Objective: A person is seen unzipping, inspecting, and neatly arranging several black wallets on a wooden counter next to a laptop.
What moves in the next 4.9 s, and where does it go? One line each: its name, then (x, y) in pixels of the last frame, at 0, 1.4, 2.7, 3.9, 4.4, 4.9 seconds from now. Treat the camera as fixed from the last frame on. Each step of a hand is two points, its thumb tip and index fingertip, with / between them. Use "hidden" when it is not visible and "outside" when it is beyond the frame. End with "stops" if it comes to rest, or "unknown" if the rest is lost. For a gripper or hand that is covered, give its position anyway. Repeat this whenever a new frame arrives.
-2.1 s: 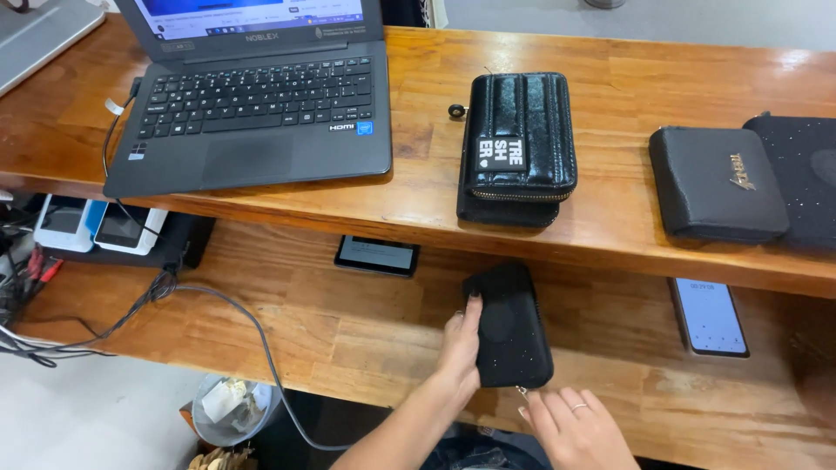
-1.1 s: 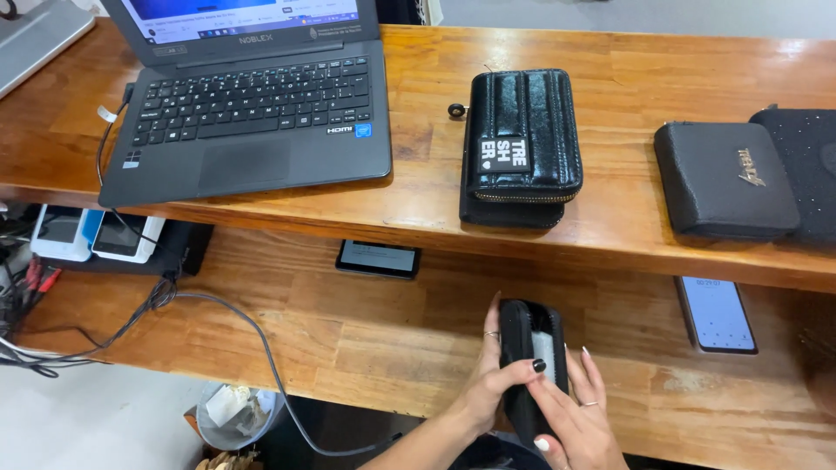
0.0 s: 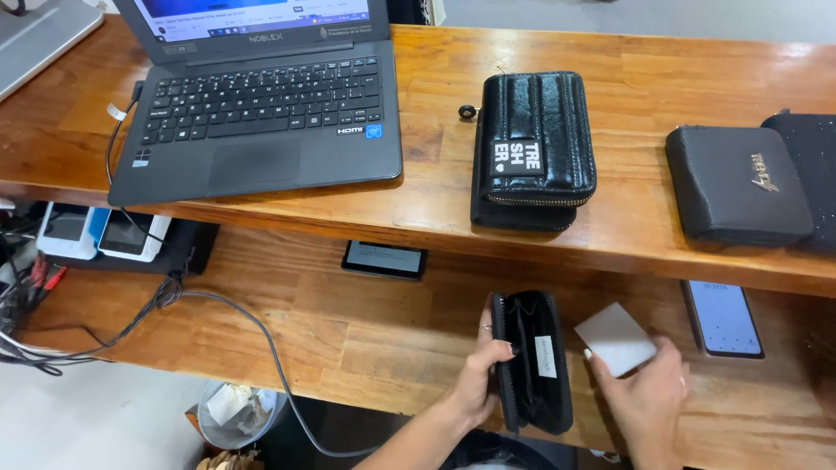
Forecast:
black speckled zip wallet: (530, 362) (510, 329) (544, 387) (514, 367) (463, 315) (466, 315)
small black wallet with gold logo: (741, 184) (741, 184) (741, 184) (741, 184) (711, 223) (550, 343)
left hand: (510, 349)/(507, 300) (485, 316)/(490, 312) (536, 376)/(552, 346) (522, 341)/(513, 317) (462, 296)/(428, 260) (534, 341)/(526, 308)
right hand: (596, 360)/(660, 339) (532, 400)/(537, 399) (613, 342)/(609, 333) (636, 299)/(642, 290) (685, 260)/(714, 225) (556, 404)/(532, 374)

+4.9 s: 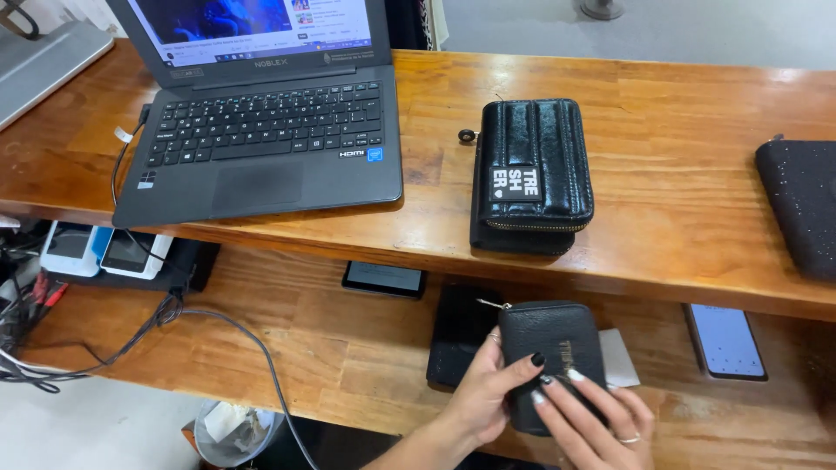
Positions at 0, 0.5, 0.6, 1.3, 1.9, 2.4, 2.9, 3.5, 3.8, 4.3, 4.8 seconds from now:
small black wallet with gold logo: (554, 363) (530, 420) (521, 422) (538, 343) (556, 389) (564, 394) (554, 388) (553, 377) (541, 353) (553, 373) (582, 448)
left hand: (538, 361)/(529, 326) (547, 415)/(526, 401) (540, 415)/(519, 400) (505, 318)/(524, 327) (553, 383)/(524, 317) (516, 400)/(535, 321) (512, 394)/(520, 318) (540, 361)/(530, 340) (532, 353)/(519, 333) (537, 365)/(533, 350) (569, 457)/(587, 427)
right hand: (561, 426)/(536, 395) (577, 377)/(551, 352) (578, 374)/(567, 371) (529, 420)/(532, 410) outside/(565, 410) (592, 448)/(587, 412) (565, 439)/(569, 395) (639, 448)/(625, 362) (546, 422)/(560, 397) (618, 409)/(622, 415) (598, 374)/(588, 379)

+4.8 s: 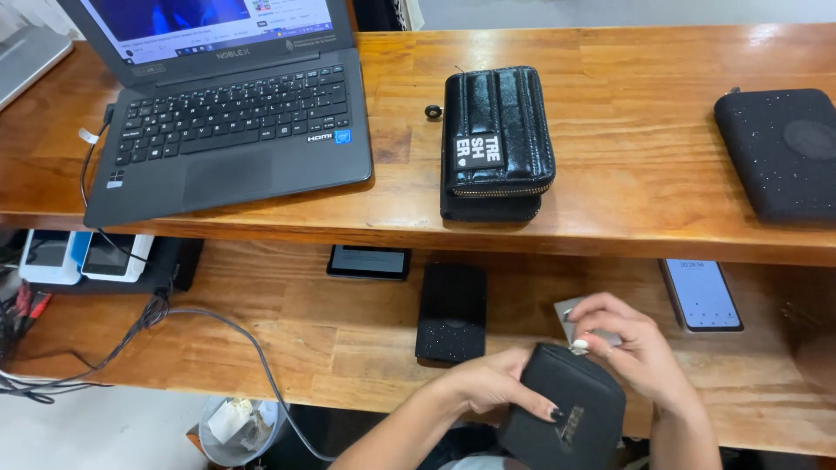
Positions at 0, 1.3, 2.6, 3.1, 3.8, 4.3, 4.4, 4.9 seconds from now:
small black wallet with gold logo: (566, 409) (393, 321) (381, 319) stops
black speckled zip wallet: (786, 154) (786, 154) (508, 368) (504, 332) (528, 335) (521, 337) stops
white foam square: hidden hidden hidden hidden (556, 315) (546, 329) (542, 327) (549, 344)
left hand: (555, 419)/(572, 390) (388, 306)/(356, 276) (516, 365)/(518, 341) (493, 306)/(497, 303) (500, 307)/(499, 290) (506, 352)/(490, 283) (513, 352)/(479, 287) (531, 346)/(475, 284)
right hand: (579, 338)/(571, 344) (738, 192)/(787, 199) (558, 341)/(546, 318) (571, 361)/(556, 349) (584, 368)/(566, 340) (549, 366)/(559, 332) (561, 355)/(549, 326) (546, 375)/(564, 328)

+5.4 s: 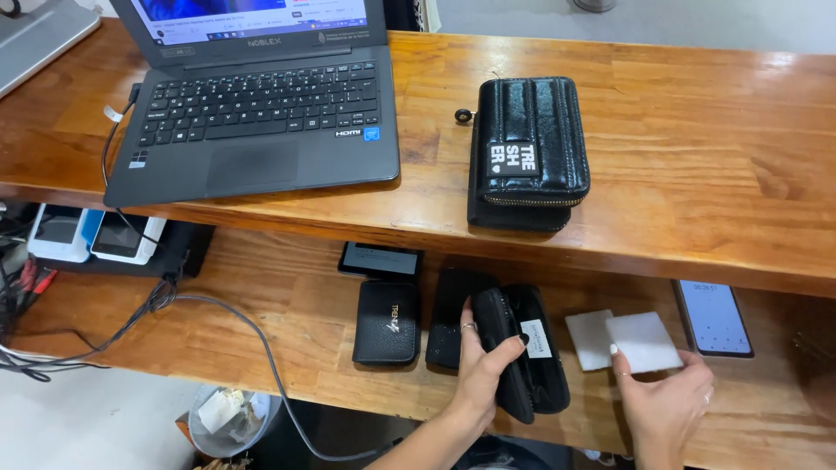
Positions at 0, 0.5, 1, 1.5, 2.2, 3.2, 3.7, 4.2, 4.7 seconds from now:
black speckled zip wallet: (520, 350) (524, 357) (531, 362) (540, 360) (549, 368) (547, 353) (551, 355) (557, 372) (568, 400)
left hand: (519, 339)/(477, 295) (526, 346)/(480, 297) (531, 355)/(487, 300) (521, 372)/(491, 296) (536, 353)/(516, 325) (524, 337)/(534, 332) (529, 345)/(538, 329) (535, 360)/(540, 346) (560, 420)/(569, 383)
right hand: (619, 357)/(685, 359) (601, 393)/(641, 343) (558, 419)/(578, 344) (603, 374)/(593, 357) (570, 396)/(587, 344) (599, 410)/(611, 399) (645, 386)/(644, 380) (650, 405)/(661, 397) (640, 359)/(636, 342)

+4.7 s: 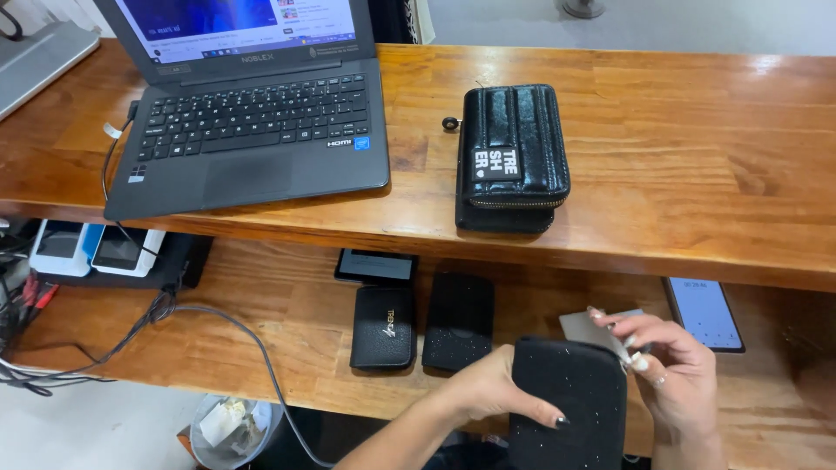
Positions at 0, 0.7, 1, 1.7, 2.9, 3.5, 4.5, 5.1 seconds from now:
black speckled zip wallet: (567, 402) (551, 390) (548, 387) (547, 412) (466, 310) stops
glossy quilted black TRESHER wallet: (515, 145) (515, 145) (515, 145) (515, 145) (515, 145) (621, 375) (559, 382) (567, 408)
left hand: (558, 422)/(568, 386) (542, 348)/(537, 344) (542, 350)/(539, 342) (561, 424)/(564, 355) (606, 215)/(531, 110) (595, 419)/(602, 352) (505, 414)/(549, 350) outside/(568, 342)
right hand: (636, 360)/(632, 344) (609, 372)/(623, 372) (620, 388)/(639, 386) (569, 355)/(553, 330) (537, 383)/(528, 355) (731, 353)/(634, 314) (626, 355)/(589, 338) (622, 367)/(618, 369)

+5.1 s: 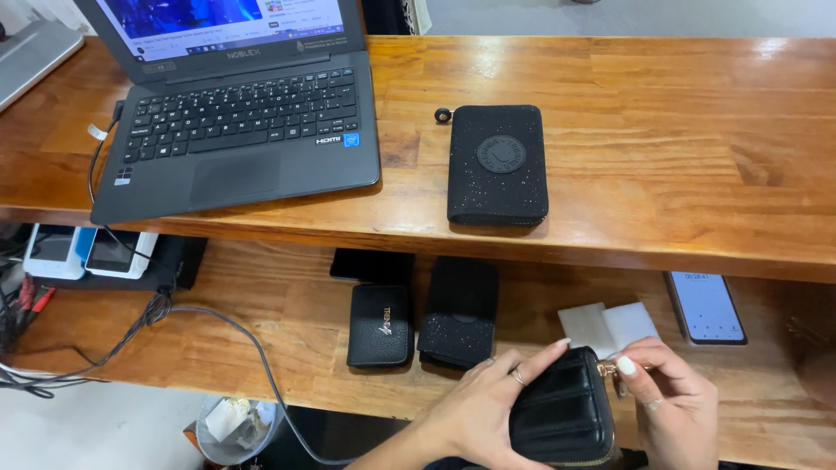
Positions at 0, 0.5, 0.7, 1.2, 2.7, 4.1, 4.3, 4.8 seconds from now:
glossy quilted black TRESHER wallet: (562, 410) (547, 385) (544, 381) (553, 376) (567, 370) (545, 353) (548, 352) (572, 383)
white foam square: hidden hidden hidden hidden (590, 354) (640, 397) (633, 384) (633, 384)
left hand: outside/(564, 339) (558, 413)/(534, 311) (540, 359)/(521, 303) (555, 359)/(551, 323) (523, 366)/(536, 342) (527, 345)/(510, 309) (526, 342)/(513, 313) (524, 382)/(540, 362)
right hand: (620, 363)/(616, 364) (580, 409)/(586, 386) (564, 429)/(566, 408) (555, 402)/(564, 390) (629, 384)/(622, 352) (675, 405)/(671, 392) (655, 390)/(685, 378) (615, 416)/(622, 379)

